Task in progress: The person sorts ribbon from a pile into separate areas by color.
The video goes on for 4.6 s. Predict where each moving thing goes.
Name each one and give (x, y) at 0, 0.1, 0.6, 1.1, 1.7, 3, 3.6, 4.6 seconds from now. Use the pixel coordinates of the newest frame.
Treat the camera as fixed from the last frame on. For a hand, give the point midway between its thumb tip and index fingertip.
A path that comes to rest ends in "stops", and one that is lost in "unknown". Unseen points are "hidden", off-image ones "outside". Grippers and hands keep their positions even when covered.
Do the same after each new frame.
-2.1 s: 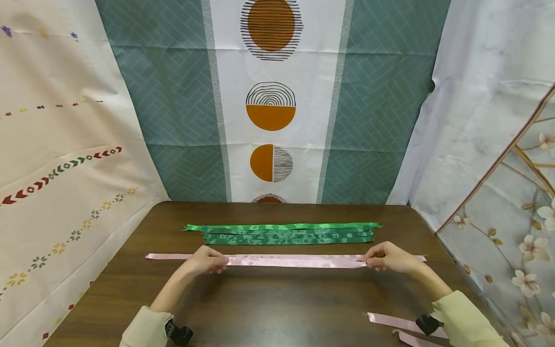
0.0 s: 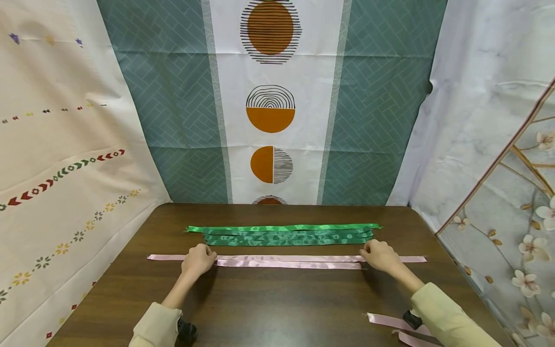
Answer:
left hand: (208, 259) (207, 258) (211, 253) (218, 253) (229, 254) (273, 260) (289, 267) (333, 299)
right hand: (363, 256) (364, 256) (369, 250) (370, 250) (366, 251) (375, 261) (379, 272) (393, 304)

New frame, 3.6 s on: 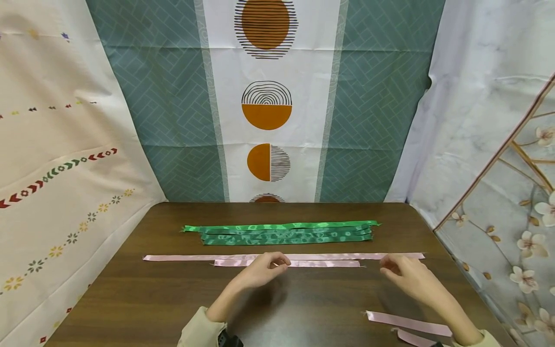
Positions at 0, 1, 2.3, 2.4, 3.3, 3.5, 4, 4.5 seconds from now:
medium pink satin ribbon: (431, 327) (431, 327) (431, 320) (429, 314) (378, 258) (347, 259) (289, 271) (287, 266)
left hand: (287, 267) (332, 299) (370, 313) (371, 305) (300, 259) (266, 265) (209, 277) (200, 272)
right hand: (378, 271) (392, 303) (381, 306) (376, 296) (365, 265) (363, 266) (364, 274) (368, 273)

